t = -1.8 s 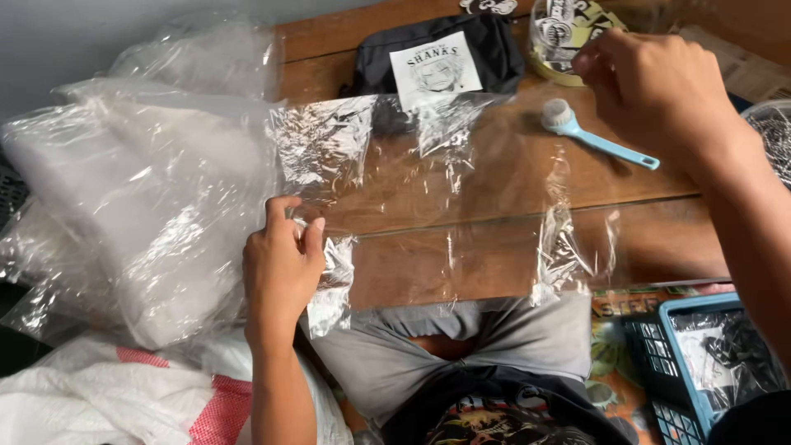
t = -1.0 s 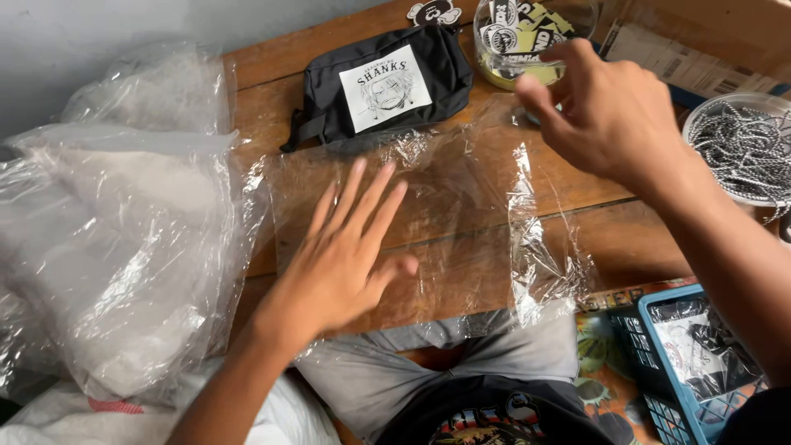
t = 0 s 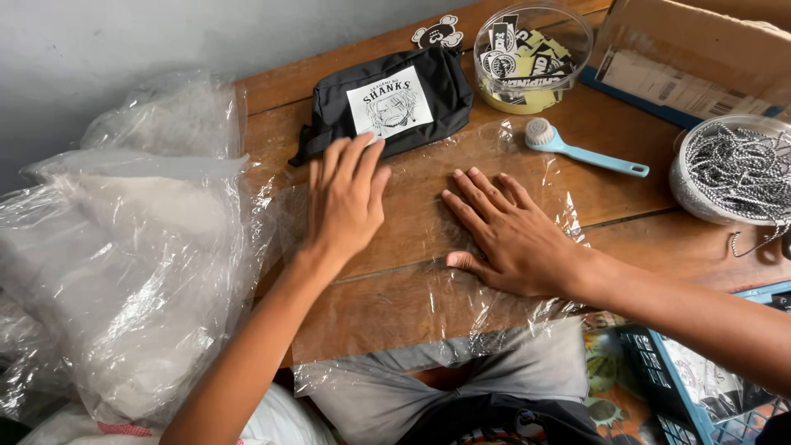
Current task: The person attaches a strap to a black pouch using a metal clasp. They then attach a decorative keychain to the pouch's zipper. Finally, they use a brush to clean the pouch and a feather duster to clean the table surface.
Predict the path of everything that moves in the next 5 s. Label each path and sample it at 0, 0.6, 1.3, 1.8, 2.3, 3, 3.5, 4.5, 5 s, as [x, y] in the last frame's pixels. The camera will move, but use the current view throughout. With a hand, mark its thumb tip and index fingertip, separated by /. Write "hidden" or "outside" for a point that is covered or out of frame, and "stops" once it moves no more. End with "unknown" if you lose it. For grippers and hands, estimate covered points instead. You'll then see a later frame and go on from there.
clear plastic bag: [426, 253] [446, 218] stops
brown feather duster: hidden hidden outside outside outside outside [496, 288] [368, 314] [537, 264]
left hand: [387, 174]/[384, 140] [396, 132]/[385, 103] [430, 251]/[437, 189] [490, 284]/[495, 215] outside outside [373, 111]/[372, 136] [345, 331]/[330, 325] [341, 322]/[323, 265]
right hand: [443, 265]/[445, 195] [433, 234]/[438, 169] outside outside outside [732, 355]/[716, 294] [582, 389]/[561, 331] [466, 413]/[429, 351] [616, 411]/[597, 331]

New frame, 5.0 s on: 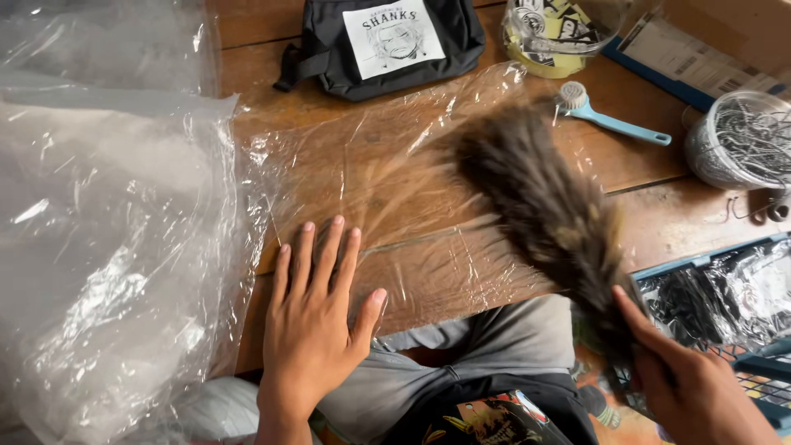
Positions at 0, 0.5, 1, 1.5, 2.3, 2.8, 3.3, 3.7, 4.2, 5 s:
clear plastic bag: [420, 210] [420, 210] [420, 210] [420, 210] [451, 200] [497, 220] [437, 208] [425, 189] [457, 194] [477, 183]
brown feather duster: [562, 229] [428, 260] [509, 191] [598, 173] [754, 187] [735, 233] [717, 277] [571, 178] [634, 161] [470, 243]
left hand: [383, 295]/[359, 230] [380, 303]/[349, 259] [387, 293]/[363, 228] [389, 294]/[363, 229] [389, 337]/[402, 307] [351, 83]/[357, 133] [322, 123]/[331, 143] [301, 66]/[293, 99] [315, 152]/[257, 87] [355, 239]/[315, 222]
right hand: [644, 361]/[622, 290] [516, 361]/[477, 291] [583, 310]/[557, 249] [643, 322]/[639, 253] [764, 320]/[739, 317] unknown

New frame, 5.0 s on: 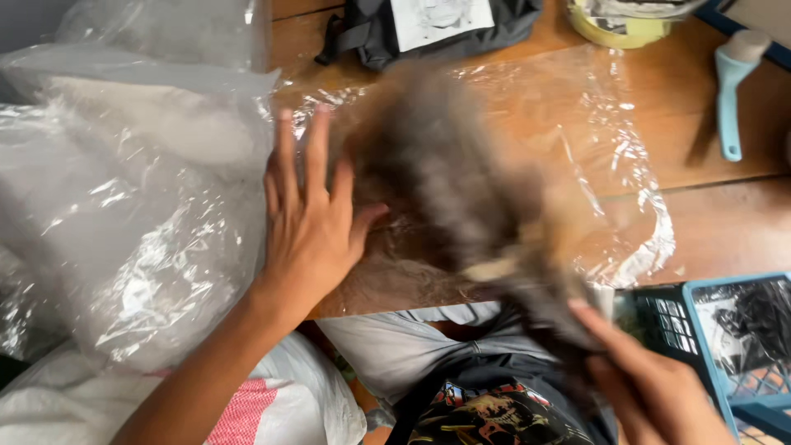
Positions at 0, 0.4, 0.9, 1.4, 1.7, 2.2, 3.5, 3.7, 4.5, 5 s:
clear plastic bag: [507, 167] [471, 171] [471, 171] [471, 171] [471, 171] [471, 171] [473, 191] [464, 195] [461, 190] [471, 189]
brown feather duster: [494, 229] [514, 218] [624, 171] [668, 164] [744, 137] outside hidden hidden hidden hidden
black pouch with white Shanks patch: [441, 17] [441, 17] [441, 17] [441, 17] [441, 17] [441, 17] [441, 17] [441, 17] outside outside
left hand: [376, 216]/[337, 197] [405, 239]/[391, 172] [407, 241]/[398, 176] [409, 240]/[407, 174] [627, 234]/[609, 171] outside [507, 215]/[498, 140] [506, 218]/[498, 140] [493, 202]/[484, 133] [494, 194]/[480, 131]
right hand: [598, 366]/[579, 302] [597, 347]/[572, 276] [673, 350]/[668, 273] [699, 325]/[699, 247] outside outside unknown

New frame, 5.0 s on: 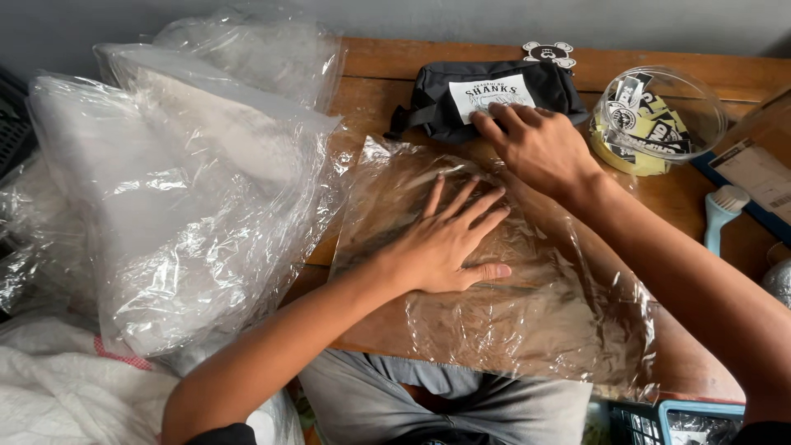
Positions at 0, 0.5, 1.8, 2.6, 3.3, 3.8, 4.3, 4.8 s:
clear plastic bag: [488, 260] [484, 265] [476, 247] [461, 170] [461, 170] [456, 184] [462, 181] [468, 188]
black pouch with white Shanks patch: [494, 99] [510, 91] [539, 140] [554, 291] [572, 319] [684, 231] [667, 274] [615, 352]
left hand: [510, 270]/[505, 212] [485, 242]/[519, 213] [475, 151]/[478, 122] [483, 253]/[493, 226] [508, 275]/[521, 240] [475, 277]/[464, 242] [482, 253]/[475, 250] [486, 229]/[487, 233]
right hand: [501, 130]/[484, 113] [551, 116]/[510, 93] [630, 172]/[564, 156] [558, 402]/[540, 353] [581, 293]/[582, 263] outside outside [688, 346]/[705, 288]

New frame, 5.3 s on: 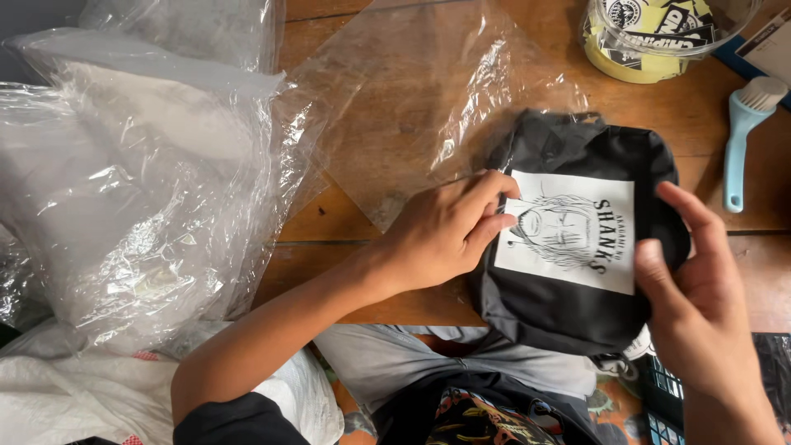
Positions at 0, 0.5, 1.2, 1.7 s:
clear plastic bag: [439, 111] [449, 114] [466, 126] [462, 143]
black pouch with white Shanks patch: [571, 232] [587, 212] [578, 195] [562, 186]
left hand: [506, 217]/[507, 200] [457, 251]/[447, 247] [484, 271]/[474, 283] [481, 294]/[485, 300]
right hand: [643, 245]/[668, 187] [622, 245]/[647, 215] [614, 232]/[645, 193] [596, 234]/[626, 189]

